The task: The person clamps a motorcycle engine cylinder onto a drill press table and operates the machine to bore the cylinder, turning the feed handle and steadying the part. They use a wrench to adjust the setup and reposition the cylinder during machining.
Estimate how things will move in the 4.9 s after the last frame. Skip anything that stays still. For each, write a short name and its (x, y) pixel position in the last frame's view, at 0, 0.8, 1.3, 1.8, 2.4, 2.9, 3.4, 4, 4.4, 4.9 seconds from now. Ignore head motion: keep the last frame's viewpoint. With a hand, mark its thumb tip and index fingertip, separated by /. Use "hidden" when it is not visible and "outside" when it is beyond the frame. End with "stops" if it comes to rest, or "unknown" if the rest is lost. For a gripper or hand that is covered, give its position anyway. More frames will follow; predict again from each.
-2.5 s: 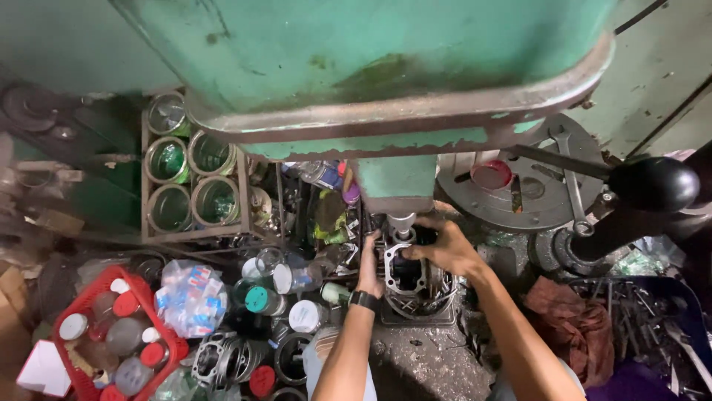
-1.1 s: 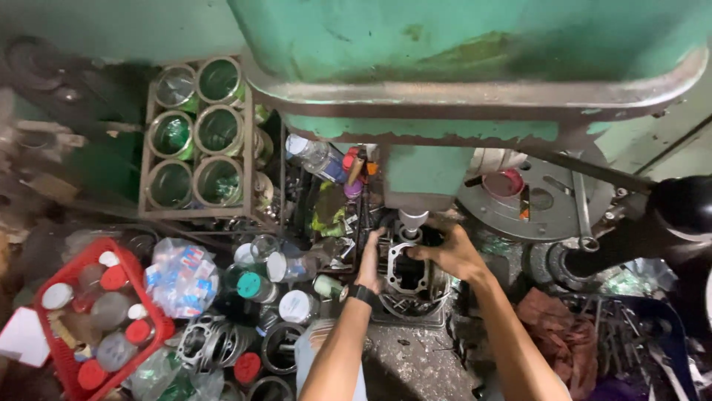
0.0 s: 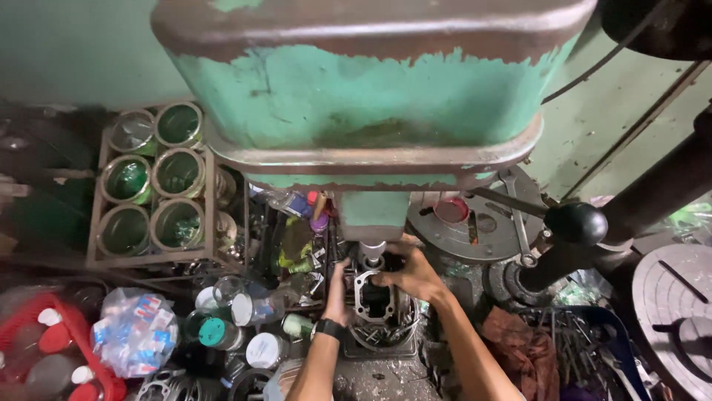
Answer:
metal motorcycle engine cylinder: (375, 291) (377, 291) (377, 292) (377, 295) (377, 290) (377, 293) (374, 292) (378, 295) (391, 292) (395, 281)
large steel combination wrench: (518, 221) (518, 221) (518, 221) (518, 221) (518, 221) (518, 221) (518, 221) (518, 221) (527, 229) (614, 324)
left hand: (344, 263)/(365, 267) (345, 260)/(370, 261) (341, 263)/(360, 261) (342, 263)/(362, 259) (343, 262)/(363, 260) (339, 262)/(346, 260) (321, 150)/(322, 135) (350, 266)/(367, 268) (359, 270)/(371, 263) (360, 264)/(371, 262)
right hand: (377, 283)/(376, 250) (378, 283)/(377, 259) (377, 285)/(380, 262) (378, 285)/(379, 265) (379, 284)/(379, 260) (378, 286)/(375, 254) (380, 283)/(380, 252) (409, 271)/(412, 252) (528, 250)/(538, 257) (609, 347)/(575, 347)

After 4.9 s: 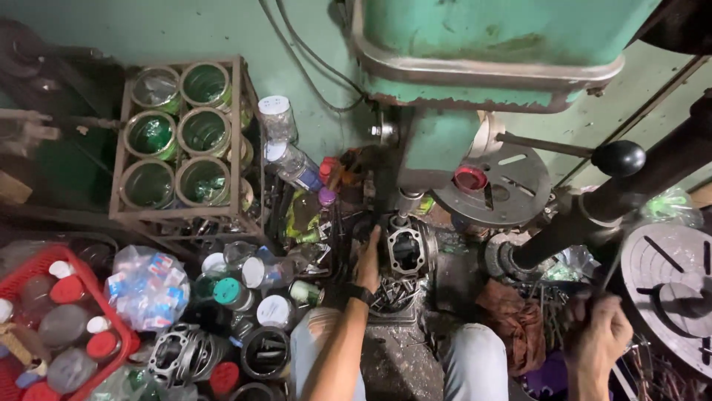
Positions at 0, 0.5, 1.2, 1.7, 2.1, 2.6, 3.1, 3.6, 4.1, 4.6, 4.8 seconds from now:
metal motorcycle engine cylinder: (406, 248) (410, 250) (409, 252) (415, 252) (412, 261) (380, 367) (371, 388) (387, 285) (388, 251) (392, 245) (392, 244)
large steel combination wrench: (610, 278) (438, 281) (434, 269) (345, 227) (320, 250) (455, 327) (413, 367) (423, 306) (423, 236) (400, 217) (400, 215)
left hand: (376, 229)/(383, 231) (376, 233)/(384, 234) (373, 231)/(383, 232) (373, 236)/(377, 236) (380, 244)/(382, 251) (411, 331)/(389, 328) (395, 330)/(401, 344) (354, 275)/(365, 278) (353, 237)/(366, 236) (358, 231)/(371, 230) (357, 232)/(369, 233)
right hand: (604, 298)/(574, 301) (450, 304)/(444, 316) (442, 284)/(438, 295) (365, 210)/(360, 210) (292, 251)/(277, 279) (434, 353)/(438, 335) (413, 398)/(411, 391) (413, 320)/(409, 327) (403, 233)/(413, 214) (397, 217)/(404, 208) (398, 218)/(408, 211)

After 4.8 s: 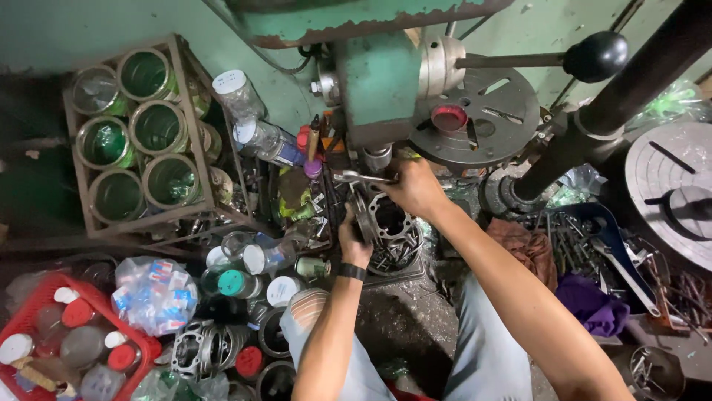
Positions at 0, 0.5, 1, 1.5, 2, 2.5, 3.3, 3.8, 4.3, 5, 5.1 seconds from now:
large steel combination wrench: (384, 180) (388, 179) (394, 181) (395, 183) (393, 183) (395, 183) (397, 182) (432, 239) (320, 208) (334, 225) (398, 281)
left hand: (347, 205)/(360, 204) (348, 200)/(360, 201) (348, 203)/(358, 204) (349, 207)/(356, 204) (344, 206)/(354, 205) (346, 206)/(357, 203) (346, 206)/(356, 206) (345, 210)/(354, 204) (368, 235)/(358, 218) (349, 216)/(362, 201) (348, 211)/(362, 202)
right hand: (381, 185)/(390, 175) (380, 184)/(391, 171) (377, 186)/(385, 170) (381, 186)/(388, 170) (381, 187)/(387, 173) (375, 187)/(385, 172) (388, 192)/(386, 174) (405, 278)/(397, 280) (300, 209)/(293, 215) (331, 219)/(326, 225) (387, 261)/(385, 253)

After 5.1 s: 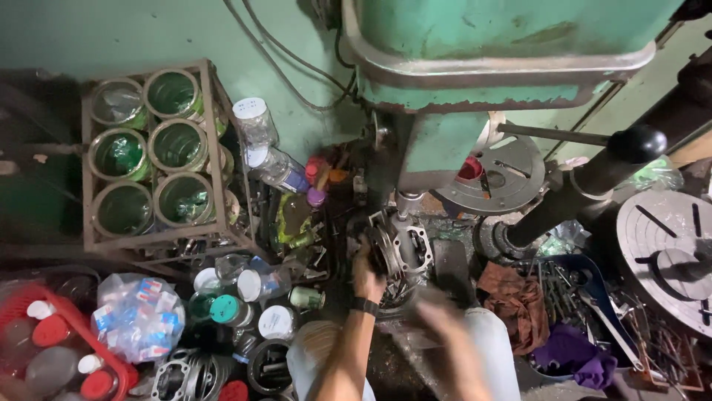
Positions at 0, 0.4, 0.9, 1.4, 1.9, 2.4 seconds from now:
large steel combination wrench: (421, 317) (492, 233) (481, 304) (480, 275) (506, 237) (530, 203)
left hand: (364, 241)/(378, 234) (361, 240)/(375, 240) (364, 245)/(377, 242) (362, 240)/(375, 242) (368, 239)/(377, 246) (370, 245)/(381, 249)
right hand: (412, 296)/(406, 287) (481, 220)/(465, 225) (469, 278)/(446, 274) (457, 233)/(438, 234) (440, 183)/(438, 180) (533, 202)/(528, 200)

